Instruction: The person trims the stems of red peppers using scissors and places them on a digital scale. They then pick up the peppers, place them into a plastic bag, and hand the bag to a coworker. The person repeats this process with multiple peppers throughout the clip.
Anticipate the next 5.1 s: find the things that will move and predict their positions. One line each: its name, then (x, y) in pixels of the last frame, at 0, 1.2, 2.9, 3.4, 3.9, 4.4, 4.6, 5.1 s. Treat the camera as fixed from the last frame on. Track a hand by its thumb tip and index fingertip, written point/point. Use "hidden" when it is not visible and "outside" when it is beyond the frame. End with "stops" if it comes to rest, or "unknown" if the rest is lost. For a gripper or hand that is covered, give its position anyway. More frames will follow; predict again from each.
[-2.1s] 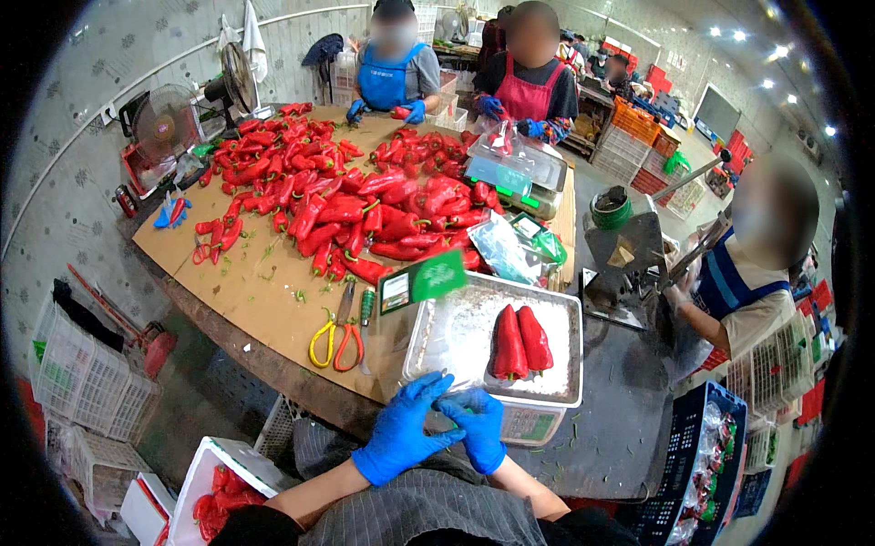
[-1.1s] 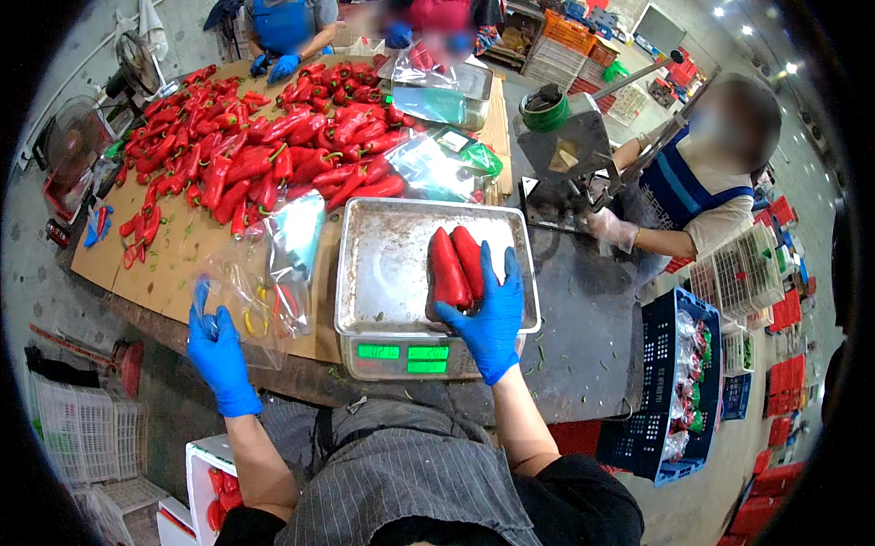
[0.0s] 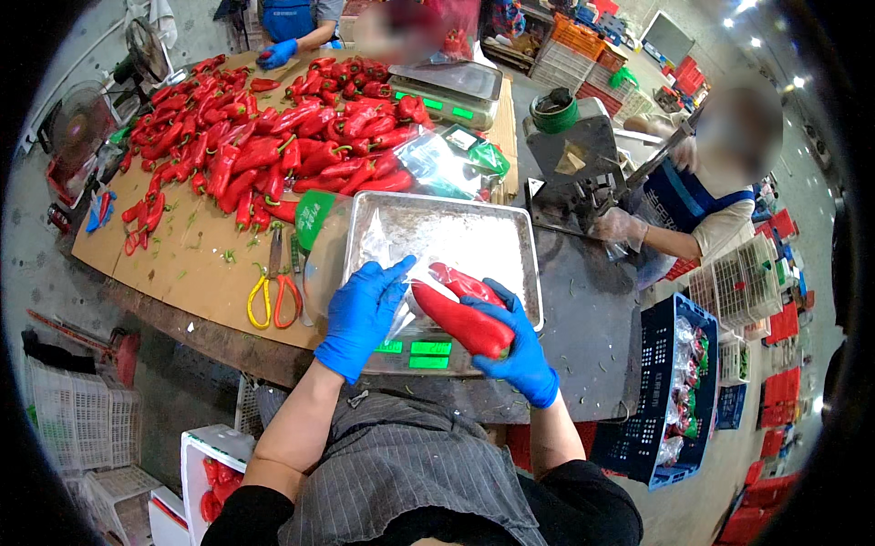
clear plastic bag with green label: (349, 253) (405, 246) (400, 230) (409, 223) (384, 200) (401, 211) (392, 214) (412, 239)
pair of red peppers: (462, 311) (430, 275) (399, 247) (423, 233) (421, 237) (425, 236) (408, 236) (416, 238)
left hand: (405, 287)/(411, 261) (424, 300)/(429, 276) (441, 315)/(460, 303) (428, 323)/(432, 289) (415, 299)/(421, 274) (428, 330)/(430, 302) (444, 313)/(437, 279) (460, 377)/(470, 366)
right hand: (473, 365)/(471, 305) (424, 326)/(444, 278) (412, 287)/(410, 251) (433, 261)/(435, 232) (475, 265)/(428, 250) (439, 277)/(424, 255) (408, 298)/(422, 256) (405, 276)/(429, 235)

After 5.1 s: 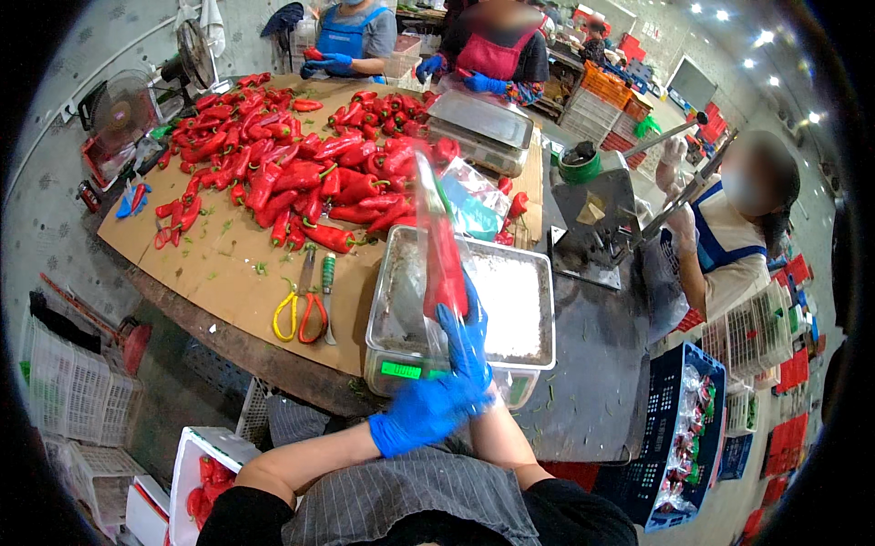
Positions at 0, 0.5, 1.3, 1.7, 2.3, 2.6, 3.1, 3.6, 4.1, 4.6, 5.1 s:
clear plastic bag with green label: (442, 273) (432, 275) (352, 294) (261, 280) (306, 282) (308, 283) (306, 284) (341, 316) (371, 216) (530, 157) (523, 193)
pair of red peppers: (446, 273) (435, 270) (347, 296) (248, 288) (335, 314) (333, 313) (331, 311) (336, 315) (353, 205) (536, 159) (536, 198)
left hand: (474, 405)/(484, 395) (475, 453)/(483, 441) (310, 302)/(361, 275) (238, 313)/(247, 272) (313, 341)/(319, 300) (314, 334)/(319, 299) (306, 328)/(315, 294) (296, 311)/(318, 304) (287, 357)/(283, 358) stops
right hand: (432, 307)/(457, 271) (419, 294)/(445, 254) (381, 360)/(395, 290) (524, 328)/(570, 278) (360, 383)/(389, 298) (363, 378)/(390, 295) (358, 390)/(381, 300) (375, 343)/(368, 300) (402, 219)/(389, 197) (514, 147)/(522, 142) (464, 207)/(468, 187)

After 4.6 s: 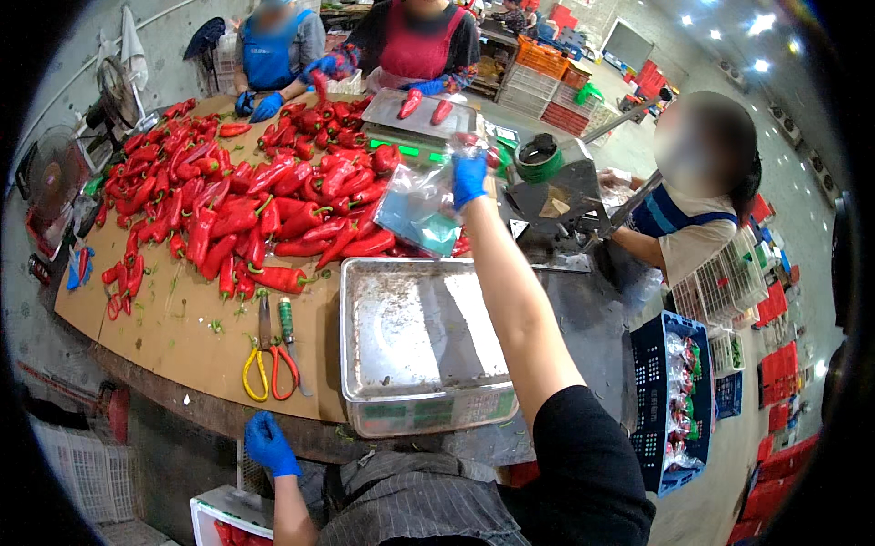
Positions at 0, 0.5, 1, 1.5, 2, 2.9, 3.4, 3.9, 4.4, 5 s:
clear plastic bag with green label: (472, 153) (475, 192) stops
pair of red peppers: (479, 154) (483, 195) stops
scissors with yellow and orange handles: (268, 352) (268, 352) (268, 352) (268, 352) (268, 352) (274, 388) (313, 415) (326, 424) stops
left hand: (268, 419)/(264, 419) (269, 419)/(265, 418) (261, 418)/(257, 417) (266, 416)/(262, 416) (267, 412)/(263, 414) (292, 402)/(281, 385) (276, 356)/(262, 327) (256, 323)/(254, 315) (188, 300)/(168, 280) (203, 302)/(196, 308)
right hand: (453, 145)/(460, 137) (411, 225)/(410, 201) (354, 533)/(336, 511) outside/(361, 543) (317, 491)/(290, 477) (314, 424)/(304, 415) (324, 447)/(318, 431) (343, 455)/(336, 442) (346, 457)/(341, 448) (339, 466)/(336, 452)

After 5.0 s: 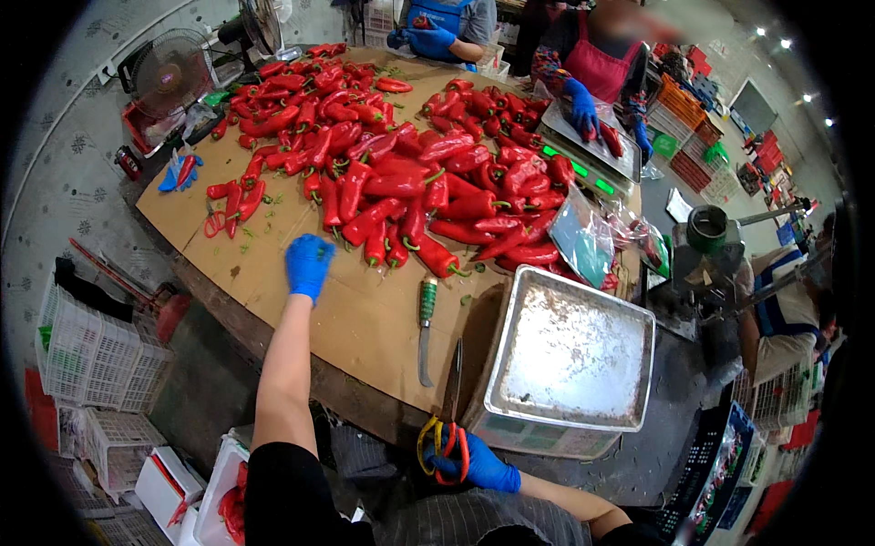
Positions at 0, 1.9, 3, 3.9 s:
scissors with yellow and orange handles: (448, 429) (459, 448) (406, 378) (400, 382)
red pepper: (369, 221) (304, 298) (360, 368) (598, 364)
red pepper: (376, 244) (376, 244) (376, 244) (362, 291)
left hand: (333, 247)/(322, 250) (299, 293)/(307, 283) (382, 366)/(338, 333) (363, 291)/(345, 279)
right hand: (431, 462)/(429, 445) (449, 461)/(456, 435) (403, 403)/(399, 404) (582, 403)/(611, 370)

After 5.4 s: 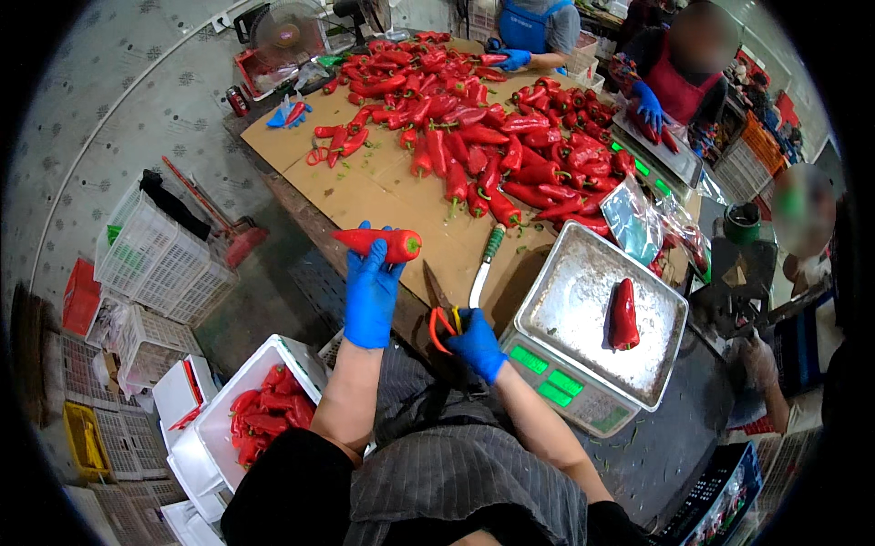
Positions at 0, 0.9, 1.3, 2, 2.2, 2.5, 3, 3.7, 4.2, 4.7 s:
scissors with yellow and orange handles: (443, 311) (456, 315) (450, 307) (453, 297) stops
red pepper: (379, 244) (374, 248) (382, 256) (483, 284) (495, 286) (500, 290) (517, 303) (324, 288) hidden hidden
left hand: (378, 244)/(367, 225) (383, 243)/(366, 231) (389, 251)/(373, 238) (493, 285)/(484, 245) (511, 300)/(497, 243) (518, 299)/(499, 242) (531, 325)/(522, 257) (338, 299)/(314, 269) (331, 290)/(325, 278) (475, 180)/(459, 164)
right hand: (452, 336)/(459, 311) (442, 340)/(462, 319) (438, 323)/(447, 319) (510, 321)/(532, 277) (525, 328)/(544, 287) (539, 322)/(547, 290) (559, 325)/(555, 299) (519, 344)/(521, 316) (503, 363)/(500, 342) (506, 384)/(503, 363)

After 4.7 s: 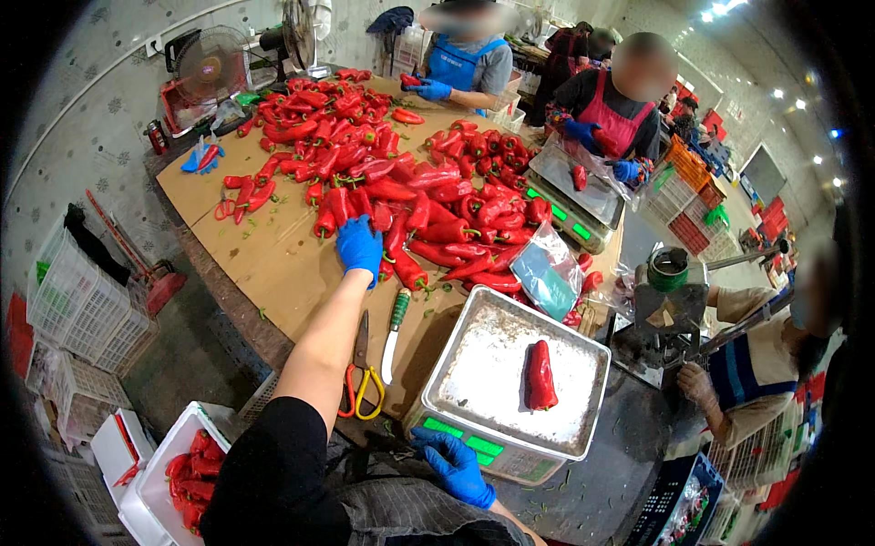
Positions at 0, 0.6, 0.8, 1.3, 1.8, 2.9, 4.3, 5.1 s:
scissors with yellow and orange handles: (361, 375) (361, 375) (361, 375) (361, 375) (353, 362) (364, 388) (370, 391) (382, 416)
red pepper: (396, 233) (402, 254) (401, 324) (376, 409) (286, 370) (280, 327) (287, 337) (382, 389)
left hand: (383, 237)/(366, 221) (407, 281)/(389, 242) (416, 348)/(398, 299) (357, 386)/(369, 362) (258, 352)/(272, 336) (256, 333)/(267, 314) (271, 344)/(268, 318) (395, 398)/(364, 330)
right hand: (424, 452)/(419, 432) (426, 439)/(420, 418) (438, 419)/(450, 389) (396, 408)/(378, 394) (348, 381)/(348, 358) (353, 407)/(360, 397) (361, 408)/(367, 405) (405, 411)/(409, 382)

